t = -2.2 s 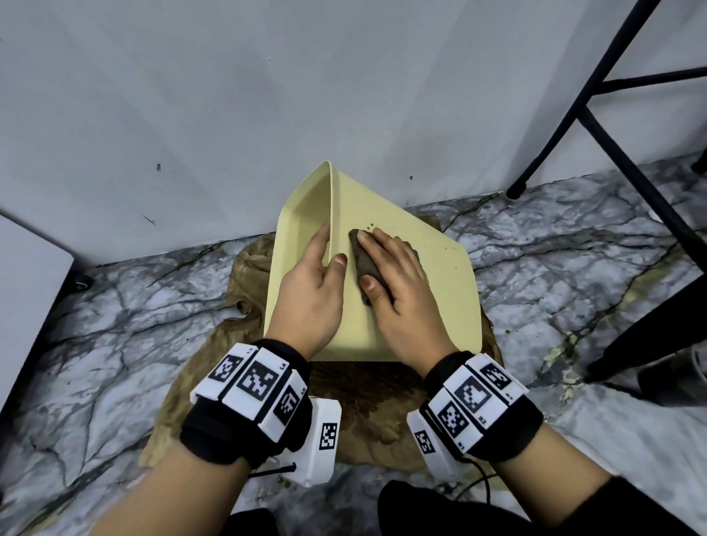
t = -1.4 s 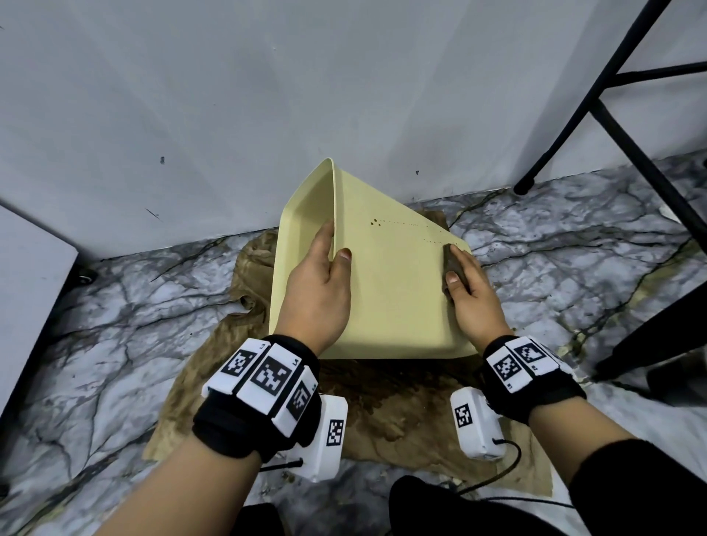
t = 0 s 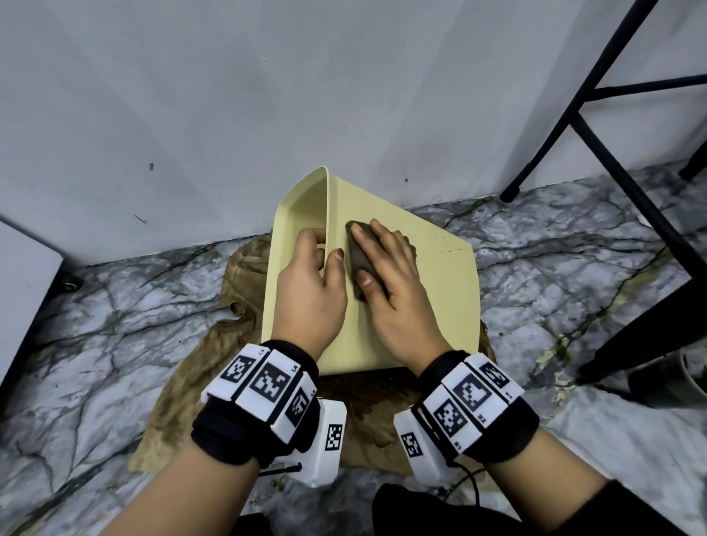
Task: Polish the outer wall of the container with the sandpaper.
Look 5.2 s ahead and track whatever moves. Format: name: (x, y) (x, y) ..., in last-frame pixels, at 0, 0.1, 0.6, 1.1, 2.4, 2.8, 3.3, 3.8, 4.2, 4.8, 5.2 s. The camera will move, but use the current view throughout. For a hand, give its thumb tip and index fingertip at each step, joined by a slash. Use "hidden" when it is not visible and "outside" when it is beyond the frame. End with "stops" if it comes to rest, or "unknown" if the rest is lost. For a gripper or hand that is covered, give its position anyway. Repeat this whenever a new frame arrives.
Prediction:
pale yellow plastic container: (367, 279) (367, 281) (365, 283) (368, 282) (363, 287) (356, 289) (363, 288) (362, 288) (366, 288) (374, 286) (366, 288)
brown sandpaper sheet: (362, 256) (369, 259) (458, 282) (354, 253) (372, 247) (437, 249) (408, 238) (423, 242) (467, 264) (409, 230) (387, 241)
left hand: (335, 249)/(336, 238) (339, 251)/(339, 241) (332, 251)/(334, 243) (336, 253)/(340, 242) (336, 235)/(340, 217) (327, 238)/(332, 219) (339, 236)/(337, 212) (340, 239)/(339, 216) (356, 247)/(358, 221) (364, 244)/(370, 213) (355, 221)/(344, 199)
right hand: (361, 269)/(359, 224) (370, 271)/(367, 226) (458, 289)/(459, 258) (353, 271)/(342, 226) (370, 261)/(369, 215) (439, 256)/(438, 223) (412, 250)/(413, 208) (425, 250)/(424, 211) (465, 268)/(469, 236) (412, 239)/(412, 190) (390, 250)/(385, 197)

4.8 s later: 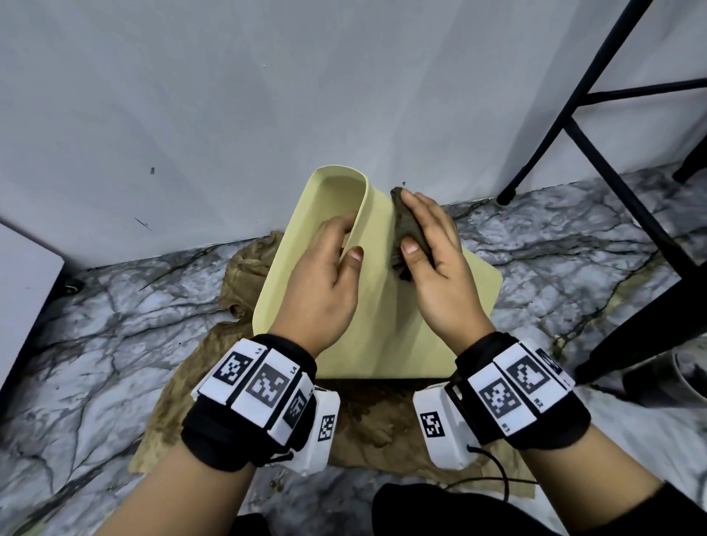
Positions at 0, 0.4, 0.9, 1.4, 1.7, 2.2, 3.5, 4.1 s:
pale yellow plastic container: (370, 287) (362, 289) (359, 279) (349, 280) (351, 277) (361, 281) (365, 269) (353, 274)
brown sandpaper sheet: (404, 232) (383, 243) (373, 243) (454, 270) (463, 274) (386, 256) (386, 258) (462, 278)
left hand: (360, 246)/(366, 216) (352, 224)/(341, 203) (360, 211)/(342, 195) (325, 219)/(318, 204) (334, 224)/(333, 208) (348, 231)/(348, 213) (361, 242)/(356, 204) (328, 248)/(323, 220)
right hand: (407, 241)/(407, 194) (386, 252)/(381, 200) (375, 251)/(369, 201) (459, 274)/(451, 241) (468, 278)/(462, 244) (396, 265)/(383, 221) (394, 270)/(384, 224) (463, 281)/(454, 249)

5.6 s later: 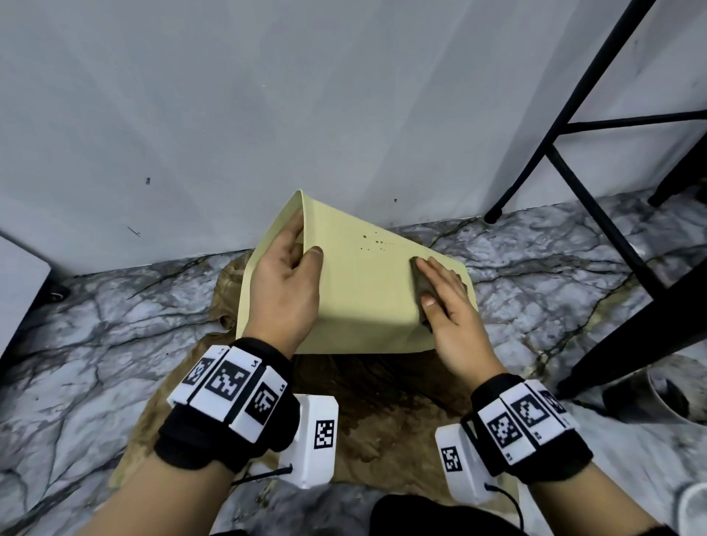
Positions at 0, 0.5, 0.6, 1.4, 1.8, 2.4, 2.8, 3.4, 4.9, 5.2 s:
pale yellow plastic container: (351, 283) (351, 283) (352, 282) (342, 283) (343, 283) (351, 282) (350, 282) (352, 287) (365, 288) (365, 286)
brown sandpaper sheet: (423, 287) (399, 274) (431, 283) (356, 266) (347, 272) (399, 252) (459, 277) (360, 248) (409, 259) (462, 287)
left hand: (317, 250)/(318, 206) (328, 252)/(324, 211) (326, 253)/(323, 210) (315, 256)/(316, 210) (304, 235)/(309, 207) (322, 237)/(324, 208) (320, 235)/(320, 205) (330, 234)/(324, 203) (348, 248)/(348, 218) (354, 246)/(355, 221)
right hand: (424, 294)/(417, 257) (400, 283)/(391, 245) (433, 287)/(427, 255) (358, 281)/(347, 237) (347, 287)/(336, 243) (403, 260)/(394, 225) (461, 278)/(456, 251) (364, 258)/(352, 217) (411, 263)/(401, 227) (464, 289)/(465, 259)

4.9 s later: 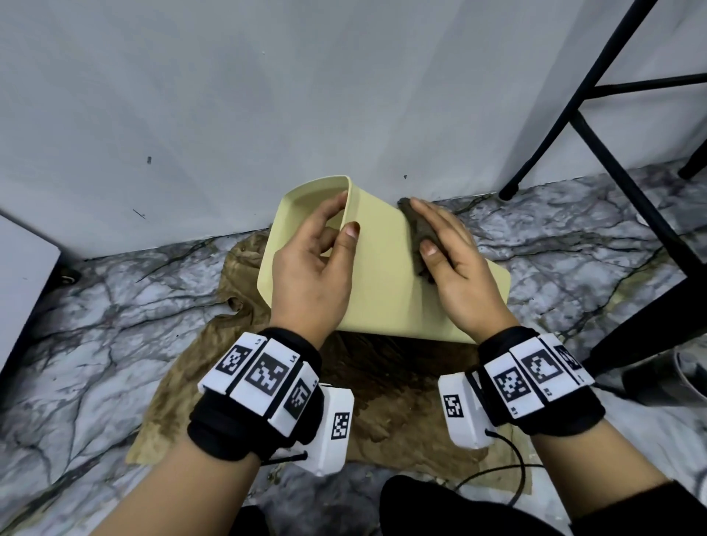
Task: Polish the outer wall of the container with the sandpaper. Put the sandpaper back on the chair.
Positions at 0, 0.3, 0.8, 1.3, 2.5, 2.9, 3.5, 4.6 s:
pale yellow plastic container: (373, 265) (374, 263) (371, 260) (323, 218) (367, 257) (369, 254) (325, 246) (332, 266)
brown sandpaper sheet: (420, 235) (476, 265) (412, 237) (376, 192) (440, 232) (440, 235) (382, 248) (314, 190)
left hand: (355, 223)/(354, 189) (361, 221)/(361, 193) (347, 218)/(344, 192) (354, 218)/(361, 181) (319, 280)/(294, 247) (313, 281)/(295, 282) (243, 259)/(248, 244) (269, 173)/(282, 168)
right hand: (422, 239)/(412, 200) (479, 267)/(480, 235) (411, 248)/(415, 205) (374, 184)/(369, 136) (432, 236)/(430, 204) (434, 239)/(425, 206) (372, 252)/(374, 212) (314, 142)/(288, 109)

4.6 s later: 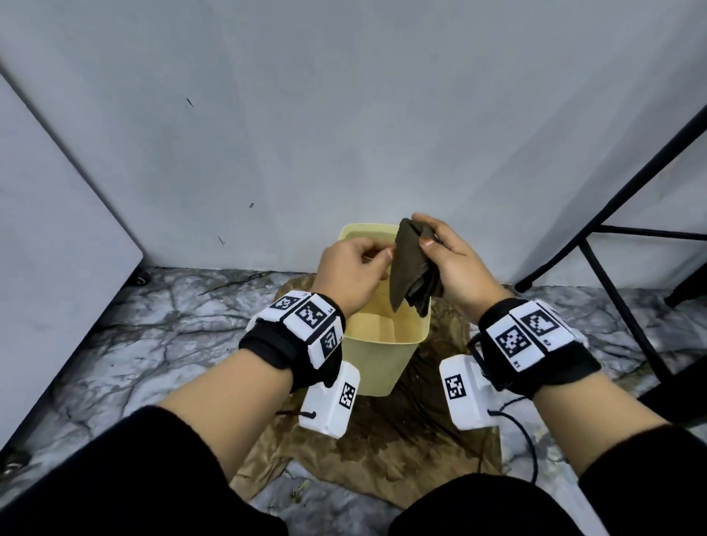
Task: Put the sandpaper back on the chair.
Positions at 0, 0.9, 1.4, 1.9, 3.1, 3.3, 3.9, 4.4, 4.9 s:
brown sandpaper sheet: (414, 266) (382, 260) (385, 264) (389, 264) outside outside hidden hidden hidden
left hand: (390, 251)/(394, 248) (362, 249)/(372, 241) (344, 243)/(355, 227) (367, 249)/(359, 235) outside outside unknown
right hand: (422, 239)/(410, 216) (394, 237)/(382, 234) (427, 241)/(418, 231) (433, 236)/(424, 232) outside outside unknown

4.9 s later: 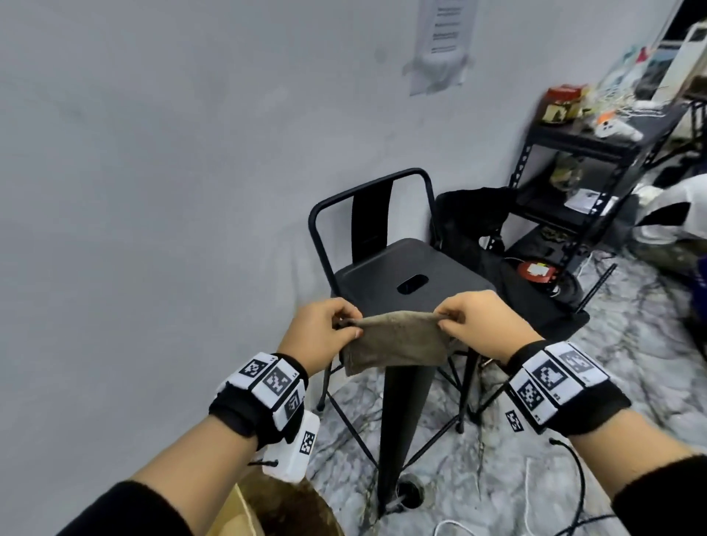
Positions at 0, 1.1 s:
brown sandpaper sheet: (398, 340) (416, 311)
left hand: (359, 331)/(364, 325) (388, 329)/(394, 321)
right hand: (445, 322)/(433, 324) (455, 328)/(449, 323)

